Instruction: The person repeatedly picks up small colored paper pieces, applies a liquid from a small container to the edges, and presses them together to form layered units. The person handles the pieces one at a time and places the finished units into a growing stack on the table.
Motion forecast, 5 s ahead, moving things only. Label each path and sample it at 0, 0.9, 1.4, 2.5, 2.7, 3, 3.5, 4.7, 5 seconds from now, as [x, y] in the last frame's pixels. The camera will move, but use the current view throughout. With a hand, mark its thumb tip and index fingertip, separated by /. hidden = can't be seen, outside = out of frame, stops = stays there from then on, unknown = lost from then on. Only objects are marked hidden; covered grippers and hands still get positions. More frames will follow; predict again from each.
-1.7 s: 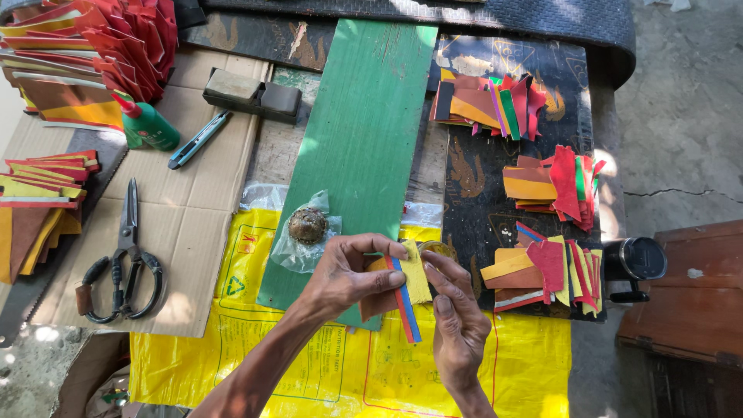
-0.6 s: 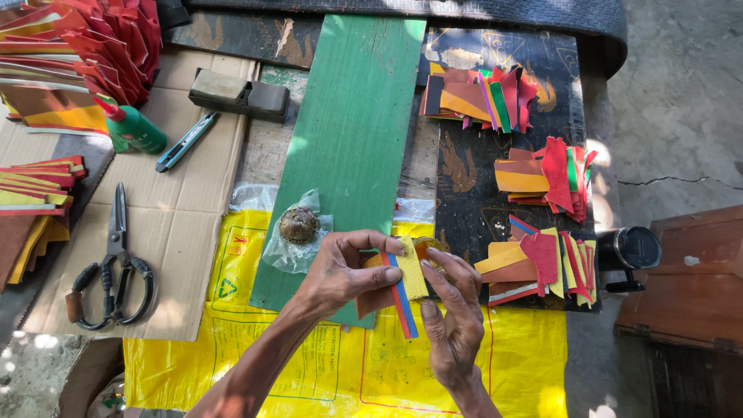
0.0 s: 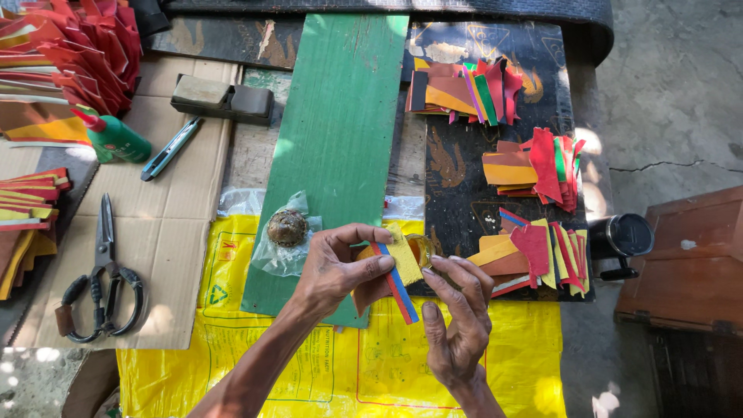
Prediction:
yellow-brown paper piece with blue and red stripe: [389, 273] [577, 235] [532, 253] [514, 252] stops
red paper piece: [543, 165] [543, 165] [543, 165] [559, 164] [516, 171] [412, 188] [348, 241] [402, 259] [413, 257]
left hand: [389, 261]/[389, 241] [561, 212]/[571, 213] [528, 238]/[533, 230] [533, 185]/[525, 180] [526, 173]/[524, 162] [414, 195]/[414, 166] [351, 252]/[352, 218] [398, 276]/[402, 226] [411, 275]/[412, 220]
right hand: [427, 301]/[426, 272] [662, 304]/[666, 277] [566, 272]/[593, 242] [571, 197]/[616, 180] [536, 217]/[579, 194] [454, 276]/[432, 253] [438, 273]/[415, 259] [429, 260]/[435, 226] [436, 254]/[438, 211]

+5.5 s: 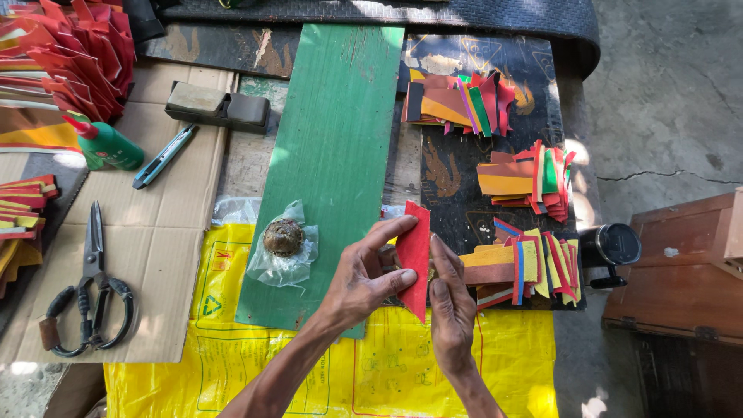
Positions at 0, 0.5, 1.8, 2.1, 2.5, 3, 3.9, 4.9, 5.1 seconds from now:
red paper piece: [414, 258] [411, 244] [401, 226] [413, 213] [515, 245] [526, 255] stops
yellow-brown paper piece with red stripe: [513, 178] [513, 178] [513, 178] [513, 178] [513, 178] [513, 178] [528, 168] [519, 161] [521, 161]
left hand: [418, 278]/[416, 222] [414, 267]/[409, 208] [414, 250]/[390, 188] [433, 239]/[410, 178] [510, 224]/[527, 212] [523, 242]/[526, 233] [517, 203]/[545, 161] [530, 188]/[536, 193] [533, 176]/[527, 184]
right hand: [439, 278]/[435, 237] [436, 292]/[429, 248] [440, 295]/[445, 262] [446, 298]/[450, 260] [646, 305]/[695, 287] [550, 275]/[587, 240] [578, 200]/[600, 165] [569, 196]/[589, 163] [561, 188]/[587, 161]

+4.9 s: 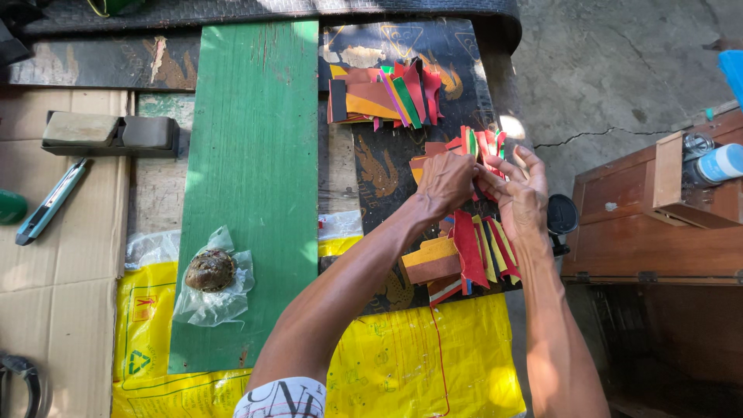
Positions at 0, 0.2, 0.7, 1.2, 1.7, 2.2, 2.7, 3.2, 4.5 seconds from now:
yellow-brown paper piece with red stripe: [453, 153] [454, 154] [308, 133] [270, 278] [276, 317] [295, 337] [295, 337] [291, 339] [281, 317]
left hand: [466, 179]/[472, 184] [466, 168]/[462, 177] [268, 120]/[278, 120] [272, 267]/[269, 235] [286, 307]/[287, 296] [310, 326]/[316, 306] [312, 324]/[319, 302] [311, 325]/[317, 303] [307, 296]/[310, 278]
right hand: [503, 184]/[518, 148] [495, 176]/[517, 146] [421, 282]/[395, 274] [374, 299]/[352, 291] [360, 308]/[350, 295] [344, 311]/[330, 279] [350, 314]/[332, 287] [340, 334]/[327, 289] [331, 332]/[337, 307]

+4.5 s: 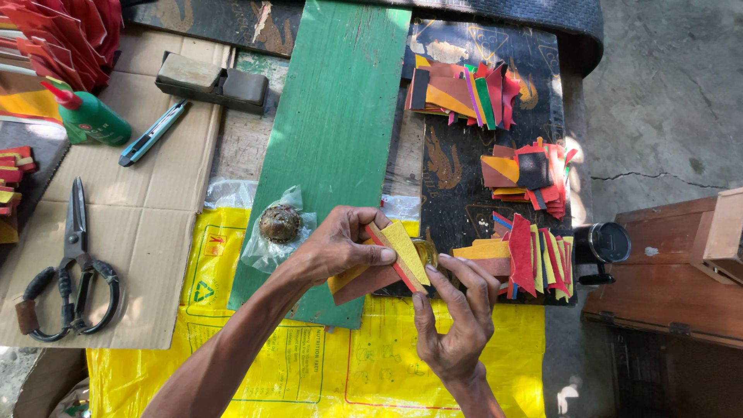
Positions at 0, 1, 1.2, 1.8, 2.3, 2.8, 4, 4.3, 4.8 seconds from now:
yellow-brown paper piece with red stripe: [381, 266] [521, 244] [583, 206] [527, 255] [504, 255] stops
black paper piece: [533, 170] [533, 170] [533, 170] [533, 170] [533, 170] [545, 175] [379, 216] [355, 236] [367, 255]
left hand: [393, 256]/[395, 242] [491, 239]/[496, 221] [542, 198]/[545, 186] [515, 244]/[509, 237] [520, 194]/[517, 195] [534, 190]/[549, 148] [376, 219]/[374, 192] [354, 240]/[352, 202] [356, 257]/[361, 241]
right hand: [418, 291]/[430, 268] [527, 300]/[532, 266] [623, 307]/[626, 285] [560, 277]/[596, 247] [560, 273]/[589, 238] [580, 210]/[615, 171] [444, 279]/[417, 255] [453, 280]/[431, 269] [442, 281]/[422, 275]

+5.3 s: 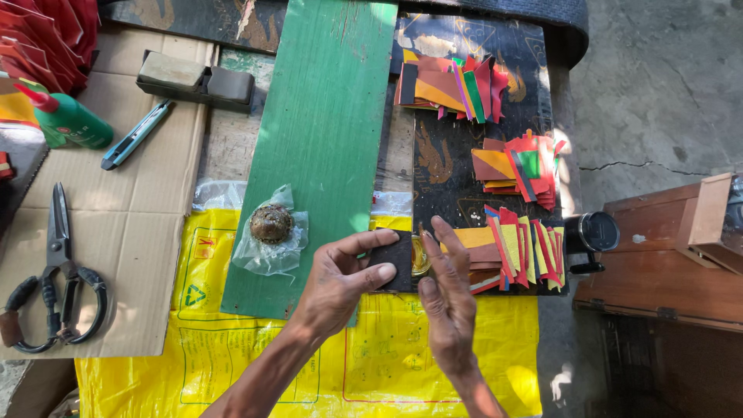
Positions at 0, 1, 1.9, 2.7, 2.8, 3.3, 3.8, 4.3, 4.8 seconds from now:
black paper piece: [391, 259] [393, 247] [454, 207] [506, 252] [507, 251] [501, 253] stops
yellow-brown paper piece with black and red stripe: [509, 165] [509, 165] [509, 165] [509, 165] [509, 165] [509, 165] [516, 166] [530, 150] [387, 208]
left hand: [390, 270]/[394, 238] [396, 257]/[397, 226] [452, 212]/[452, 187] [502, 245]/[502, 235] [503, 245]/[504, 235] [506, 179]/[519, 162] [497, 193]/[521, 165] [519, 168]/[535, 142] [390, 194]/[390, 191]
right hand: [424, 279]/[423, 240] [425, 293]/[418, 266] [571, 305]/[569, 262] [542, 273]/[577, 243] [539, 270]/[572, 240] [565, 251]/[600, 228] [542, 200]/[582, 175] [554, 192]/[601, 168] [443, 284]/[422, 272]

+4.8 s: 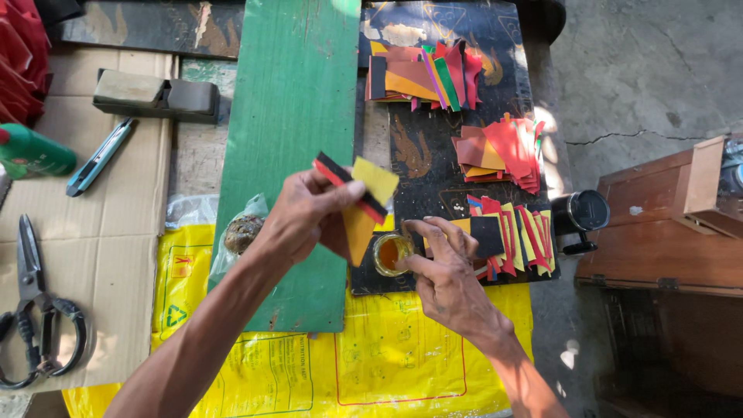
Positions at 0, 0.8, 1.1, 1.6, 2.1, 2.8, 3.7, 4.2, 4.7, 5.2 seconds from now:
yellow-brown paper piece with black and red stripe: [358, 204] [364, 277] [369, 278] [369, 279] [365, 270] [378, 274] [477, 239] [471, 244] stops
left hand: [356, 190]/[359, 187] [377, 270]/[379, 255] [382, 272]/[385, 257] [384, 273]/[387, 257] [379, 261]/[382, 247] [396, 268]/[397, 255] [491, 227]/[482, 218] [482, 235]/[470, 222] [466, 186]/[461, 179] [465, 188]/[461, 180]
right hand: [422, 277]/[399, 267] [407, 287]/[394, 245] [411, 288]/[395, 248] [403, 298]/[397, 250] [407, 305]/[407, 272] [427, 301]/[414, 254] [559, 273]/[599, 246] [512, 259]/[537, 228] [560, 222]/[586, 199] [515, 182]/[557, 137]

